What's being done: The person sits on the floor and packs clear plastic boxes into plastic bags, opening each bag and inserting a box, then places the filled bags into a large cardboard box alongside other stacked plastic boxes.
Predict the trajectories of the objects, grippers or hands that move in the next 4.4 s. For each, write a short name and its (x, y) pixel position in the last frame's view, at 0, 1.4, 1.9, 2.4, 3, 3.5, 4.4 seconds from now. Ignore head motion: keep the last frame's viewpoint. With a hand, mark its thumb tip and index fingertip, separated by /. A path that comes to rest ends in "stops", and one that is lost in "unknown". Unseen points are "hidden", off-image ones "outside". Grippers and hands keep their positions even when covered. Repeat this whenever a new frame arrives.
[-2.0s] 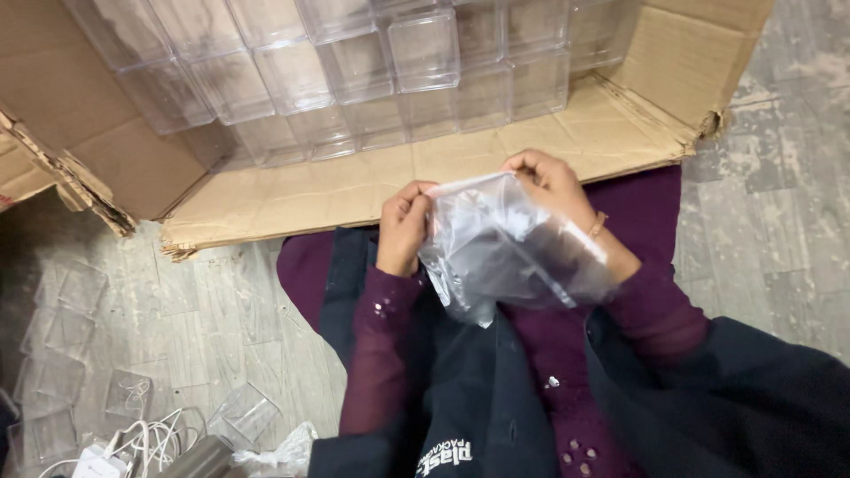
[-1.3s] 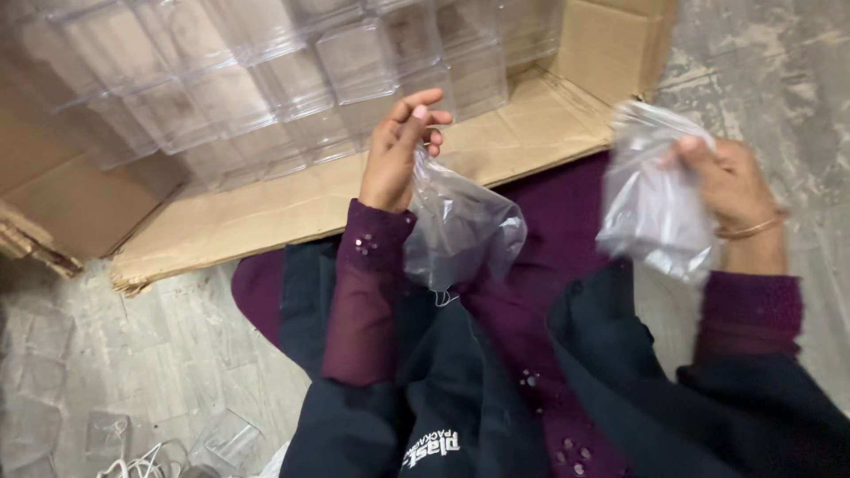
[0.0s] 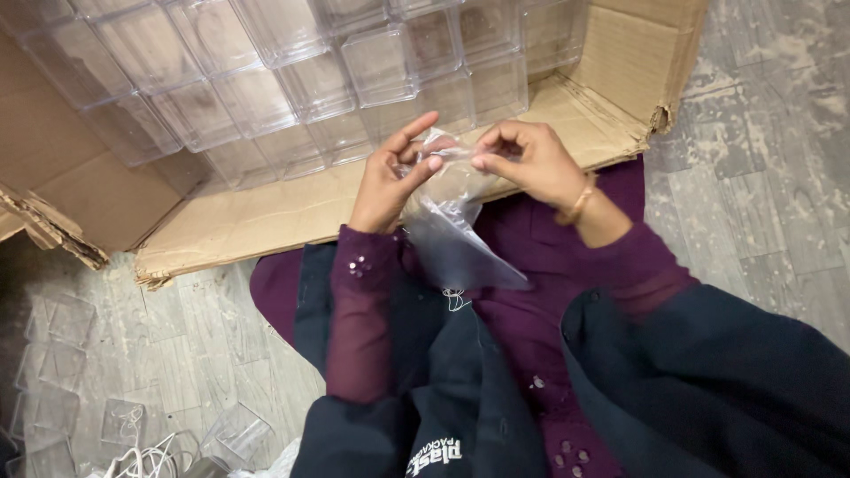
clear plastic bag with box: (454, 219) (504, 196) (499, 238) (606, 225) hidden hidden hidden
clear plastic bag: (458, 246) (464, 247) (463, 274) (482, 232) (496, 208) (492, 195) (448, 41)
left hand: (439, 166)/(435, 123) (448, 162)/(459, 157) (457, 185)/(455, 208) (500, 127)/(504, 123) (462, 91)/(481, 95) (468, 127)/(471, 102) outside
right hand: (481, 161)/(476, 148) (541, 151)/(535, 145) (536, 171)/(530, 163) (636, 189)/(609, 186) (818, 35)/(817, 21) (507, 135)/(508, 131) outside

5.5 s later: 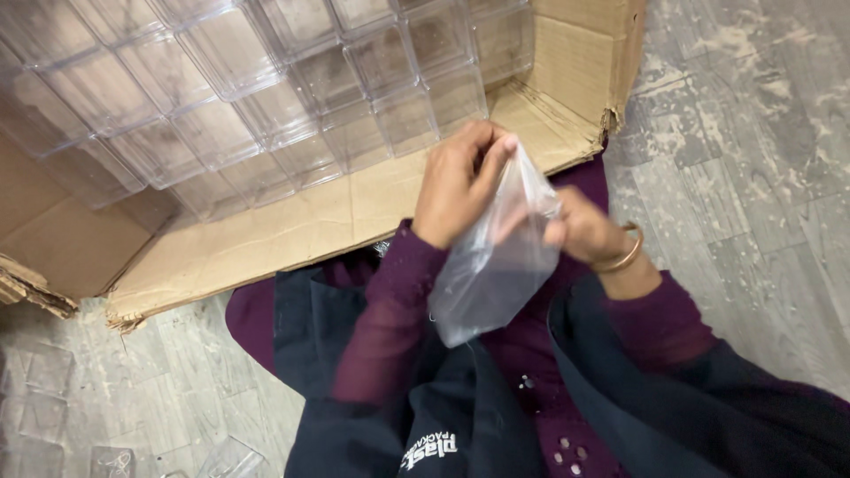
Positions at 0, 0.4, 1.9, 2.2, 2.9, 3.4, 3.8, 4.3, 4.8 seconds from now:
clear plastic bag: (494, 252) (696, 173) hidden hidden hidden hidden hidden hidden hidden
row of clear plastic boxes: hidden hidden (330, 75) (394, 139) (426, 116) stops
clear plastic box: hidden hidden hidden hidden hidden (401, 88) (509, 172) (384, 145) (372, 172)
left hand: (505, 148)/(498, 153) (316, 145)/(316, 134) (311, 157)/(297, 149) (333, 165)/(311, 147) (232, 155)/(240, 142) (321, 105)/(319, 88) (384, 44)/(381, 20) (324, 137)/(328, 136) (325, 152)/(371, 148)
right hand: (529, 228)/(501, 208) (742, 143)/(712, 163) (383, 33)/outside (460, 127)/(458, 69) (407, 65)/(397, 22) (441, 73)/(438, 57) (519, 168)/(505, 150) (418, 191)/(395, 101) (389, 213)/(356, 115)

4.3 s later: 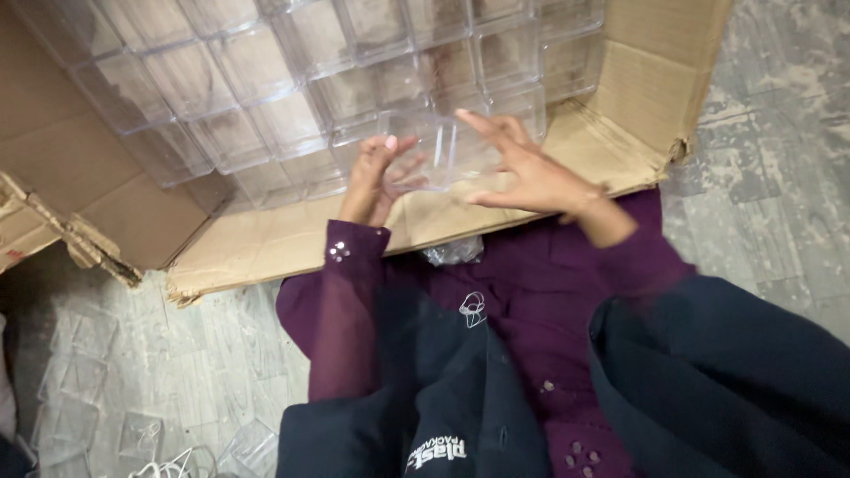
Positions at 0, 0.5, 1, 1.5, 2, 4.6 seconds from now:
clear plastic box: (445, 157) (428, 181) (428, 185) (429, 183) (426, 184) hidden
left hand: (388, 143)/(388, 142) (383, 157)/(424, 156) (384, 160)/(423, 161) (383, 159)/(423, 161) (384, 159)/(426, 161) (342, 183)/(325, 164)
right hand: (475, 205)/(464, 117) (443, 223)/(427, 127) (446, 225)/(415, 139) (445, 226)/(415, 139) (444, 225)/(413, 140) (576, 77)/(595, 19)

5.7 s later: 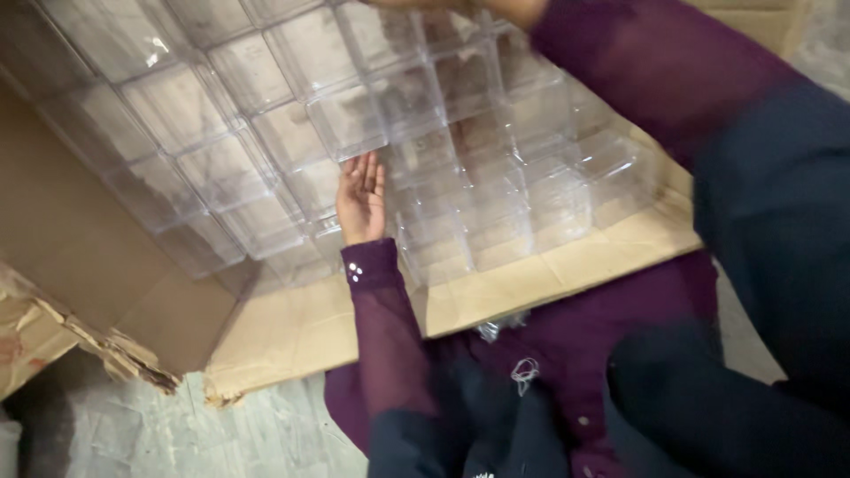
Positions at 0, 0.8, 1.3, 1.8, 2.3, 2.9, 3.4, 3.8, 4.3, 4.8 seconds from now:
row of clear plastic boxes: (339, 80) (518, 178) (571, 255) (588, 283) stops
packet of plastic bags: (502, 327) (502, 327) (502, 327) (483, 318) (686, 415) (618, 311) (609, 340) (594, 341) (588, 360) (549, 348)
left hand: (350, 165)/(353, 149) (386, 252)/(373, 230) (436, 278)/(412, 255) (417, 293)/(401, 273) (562, 388)/(573, 288) (561, 315)/(555, 300) (555, 333)/(544, 318) (546, 333)/(538, 314) (535, 344)/(531, 315) (504, 325)/(472, 302)
right hand: (447, 65)/(452, 24) (645, 153)/(660, 97) (615, 234)/(620, 198) (494, 314)/(504, 297) (689, 292)/(665, 276) (764, 235)/(756, 214) (632, 289)/(609, 280) (607, 305)/(594, 287) (631, 283)/(631, 275) unknown

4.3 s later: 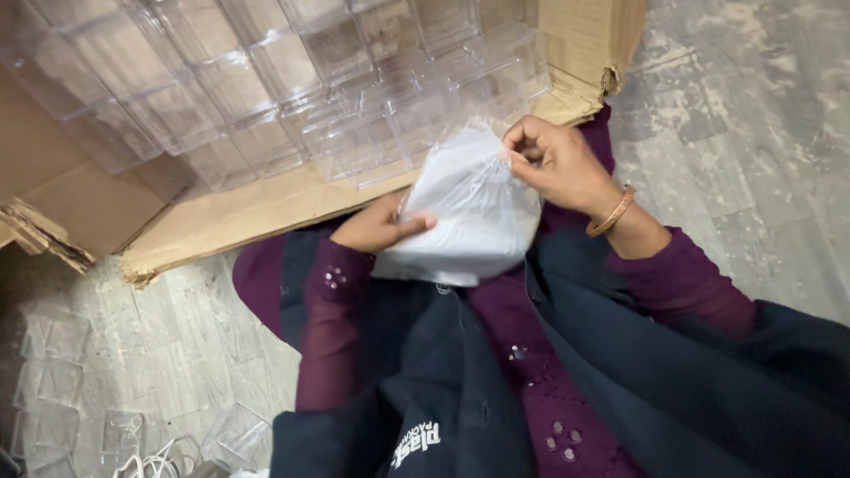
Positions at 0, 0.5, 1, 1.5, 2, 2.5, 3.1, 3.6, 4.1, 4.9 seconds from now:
packet of plastic bags: (458, 219) (451, 234) (478, 237) stops
bunch of translucent plastic bags: (475, 179) (471, 179) (467, 178) (430, 184) (434, 190) (426, 207) (380, 198) (396, 200) (396, 214) (470, 198)
clear plastic bag with box: hidden hidden hidden hidden hidden (449, 161) (507, 150) (540, 172) (546, 177) (658, 145)
left hand: (430, 224)/(435, 204) (417, 221)/(392, 204) (435, 215)/(433, 211) (397, 127)/(400, 114) (398, 114)/(393, 118) (386, 108)/(396, 123) (450, 99)/(459, 73) (492, 113)/(499, 109) (489, 125)/(484, 128) (457, 119)/(475, 145)

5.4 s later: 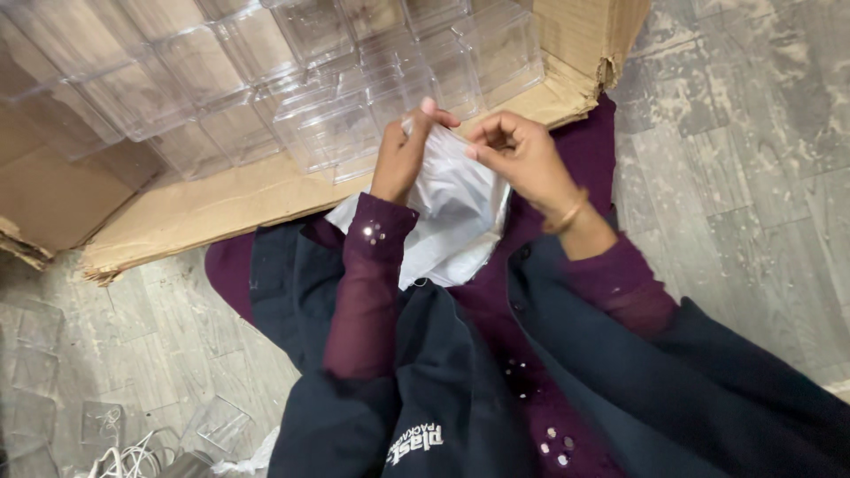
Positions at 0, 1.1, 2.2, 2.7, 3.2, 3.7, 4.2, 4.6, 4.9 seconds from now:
bunch of translucent plastic bags: (449, 193) (414, 211) (371, 213) (456, 198) (454, 195) (412, 226) (399, 229) (394, 237) (333, 232)
clear plastic bag with box: hidden (425, 156) (486, 235) (655, 120) hidden hidden hidden hidden hidden
clear plastic bag with box: hidden hidden hidden hidden hidden (426, 193) (379, 177) (432, 212) (429, 252)
left hand: (433, 109)/(452, 128) (379, 124)/(372, 94) (462, 112)/(455, 106) (442, 110)/(459, 129) (444, 126)/(453, 128) (360, 146)/(366, 154) (304, 138)/(304, 139) (370, 164)/(372, 165) (391, 130)/(391, 140)
right hand: (479, 148)/(480, 130) (463, 88)/(435, 67) (509, 180)/(484, 173) (700, 88)/(687, 95) (471, 139)/(466, 131) (468, 126)/(465, 153) (388, 102)/(359, 88) (447, 139)/(441, 135) (430, 175)/(408, 191)

